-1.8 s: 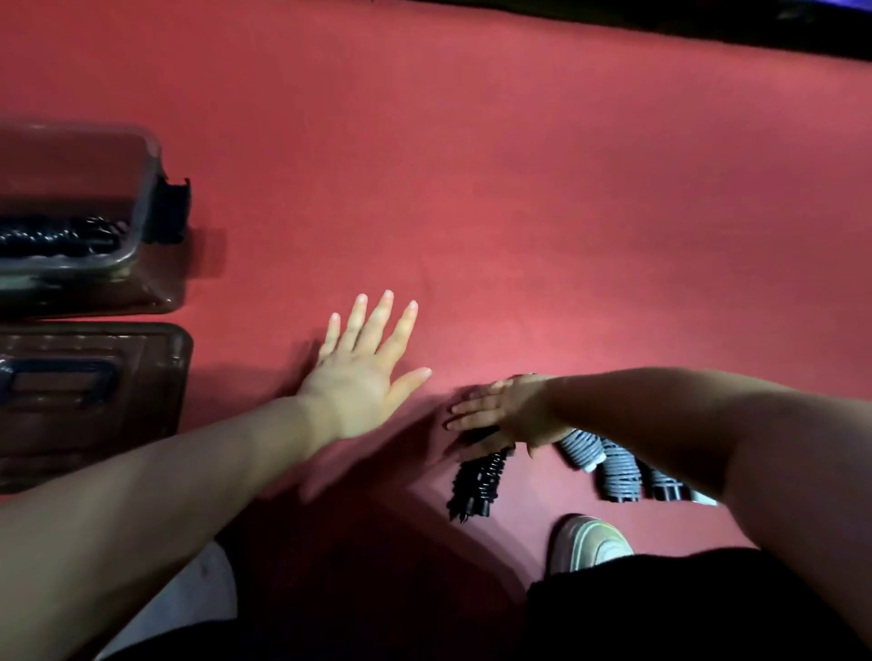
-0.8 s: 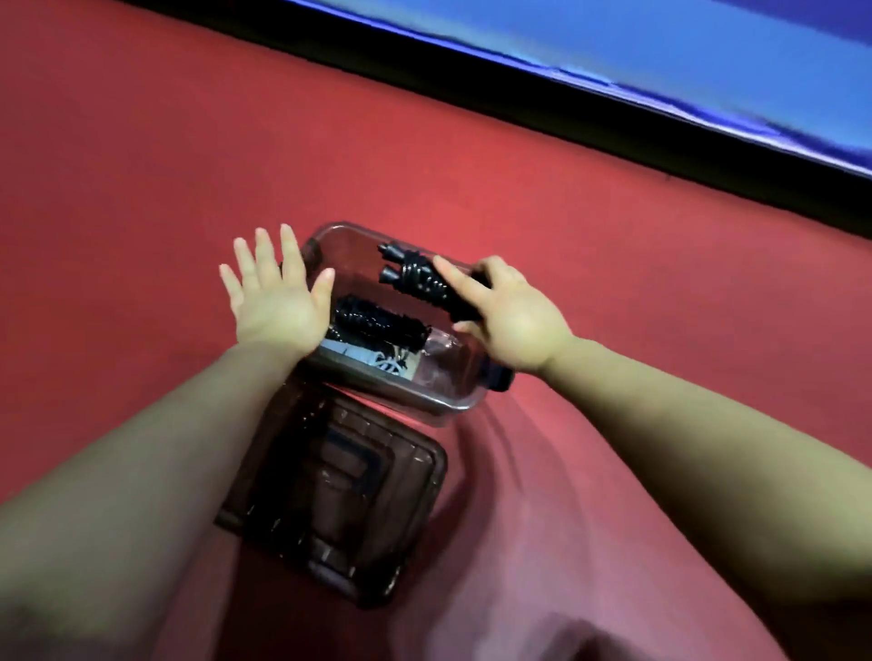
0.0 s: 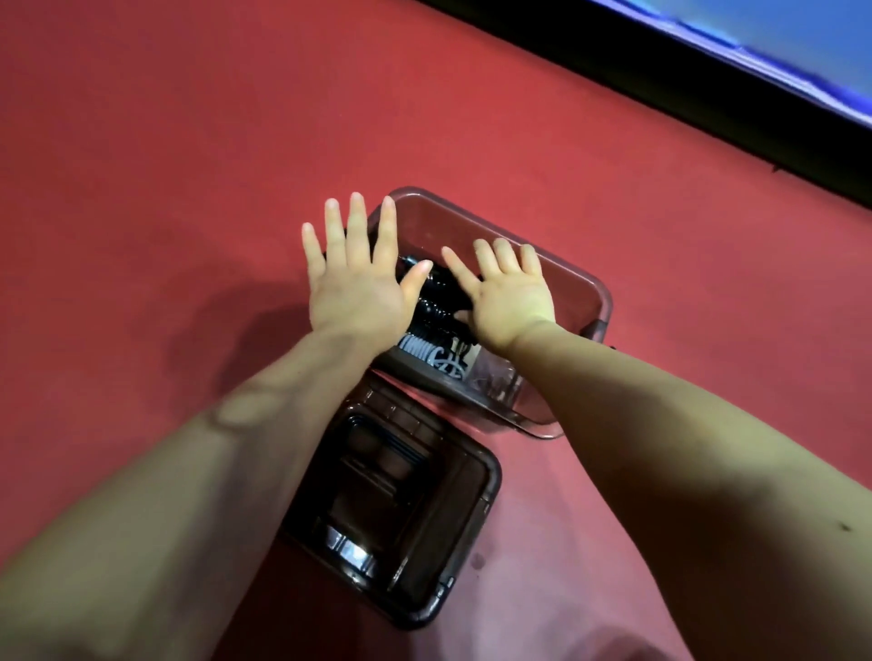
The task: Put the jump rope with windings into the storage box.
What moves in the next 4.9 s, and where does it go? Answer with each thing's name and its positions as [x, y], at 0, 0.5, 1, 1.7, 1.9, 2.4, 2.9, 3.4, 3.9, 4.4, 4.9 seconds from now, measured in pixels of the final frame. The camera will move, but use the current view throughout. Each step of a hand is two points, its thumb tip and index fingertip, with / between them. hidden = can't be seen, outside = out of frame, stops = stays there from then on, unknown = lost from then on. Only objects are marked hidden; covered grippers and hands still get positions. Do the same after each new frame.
grey wound jump rope: outside outside outside outside outside [601, 346] [413, 313] [433, 319] stops
left hand: [420, 259]/[381, 196] [715, 319]/[684, 213] outside outside outside [412, 281]/[369, 217] [376, 250]/[352, 198] [416, 265]/[384, 203] [858, 470]/[845, 350] outside outside
right hand: [452, 302]/[446, 235] [691, 398]/[752, 288] outside outside outside [596, 391]/[604, 291] [418, 324]/[406, 273] [442, 315]/[461, 236] [844, 517]/outside outside outside

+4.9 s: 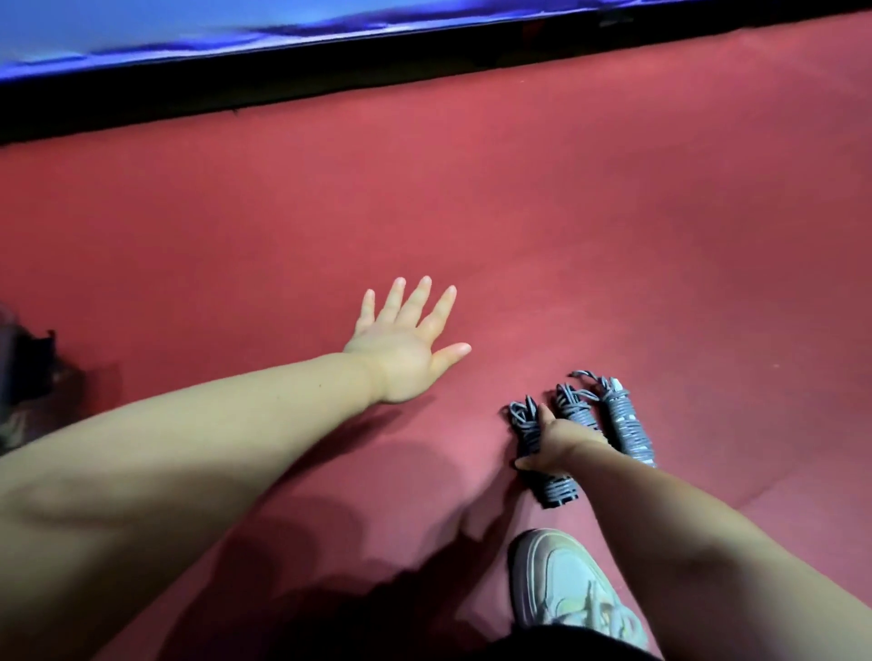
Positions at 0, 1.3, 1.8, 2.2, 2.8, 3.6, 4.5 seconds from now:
grey wound jump rope: [542, 457] outside outside outside outside stops
grey wound jump rope: [578, 412] hidden hidden hidden hidden hidden [381, 323]
left hand: [462, 342]/[450, 287] outside outside outside outside [477, 263]/[448, 206] [288, 331]/[278, 295]
right hand: [519, 462]/[544, 399] outside outside outside outside [486, 379]/[520, 316] [372, 324]/[389, 300]

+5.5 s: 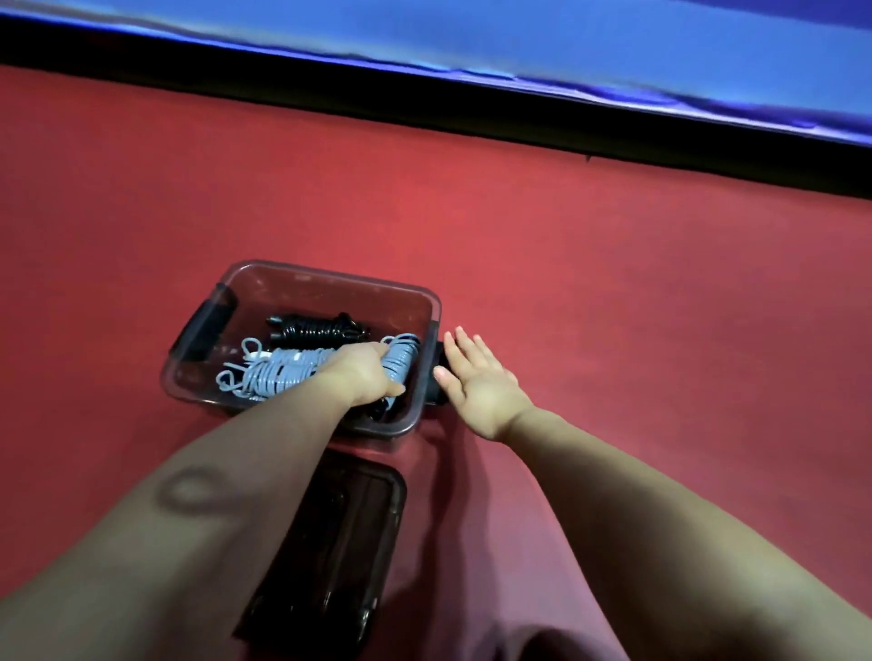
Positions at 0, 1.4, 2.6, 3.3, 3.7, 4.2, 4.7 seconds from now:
grey wound jump rope: [395, 365] hidden [398, 412] hidden hidden hidden hidden
grey wound jump rope: hidden hidden [530, 361] [379, 349] [372, 364] [360, 389] [360, 389]
dark translucent box lid with handle: [327, 545] [327, 545] [327, 545] [327, 545] [327, 545] [327, 545] [295, 519]
left hand: [403, 390]/[386, 348] outside [394, 322]/[344, 236] [266, 337]/[224, 292] [231, 343]/[182, 303] [210, 462]/[149, 417] [225, 514]/[170, 477]
right hand: [437, 367]/[445, 327] outside [501, 391]/[524, 326] [338, 381]/[381, 359] [308, 356]/[339, 318] [330, 496]/[367, 412] [341, 542]/[399, 480]

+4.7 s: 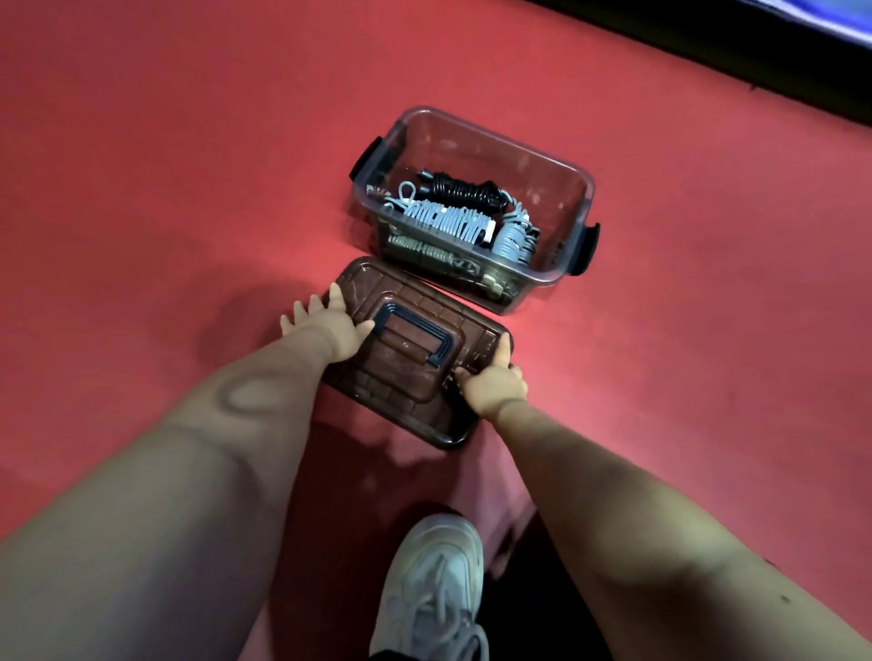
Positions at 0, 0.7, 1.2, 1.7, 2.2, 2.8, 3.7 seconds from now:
dark translucent box lid with handle: [409, 352] [365, 329] [369, 233] [471, 197] [484, 200] [473, 192] [483, 195]
left hand: [371, 322]/[329, 285] [299, 291]/[251, 305] [241, 178]/[200, 158] [356, 171]/[363, 129] [392, 177]/[383, 143] [520, 224]/[519, 190] [421, 163]/[358, 96]
right hand: [458, 368]/[510, 337] [431, 320]/[471, 294] [458, 219]/[505, 190] [564, 222]/[576, 182] [563, 235]/[563, 194] [534, 242]/[566, 251] [494, 196]/[533, 144]

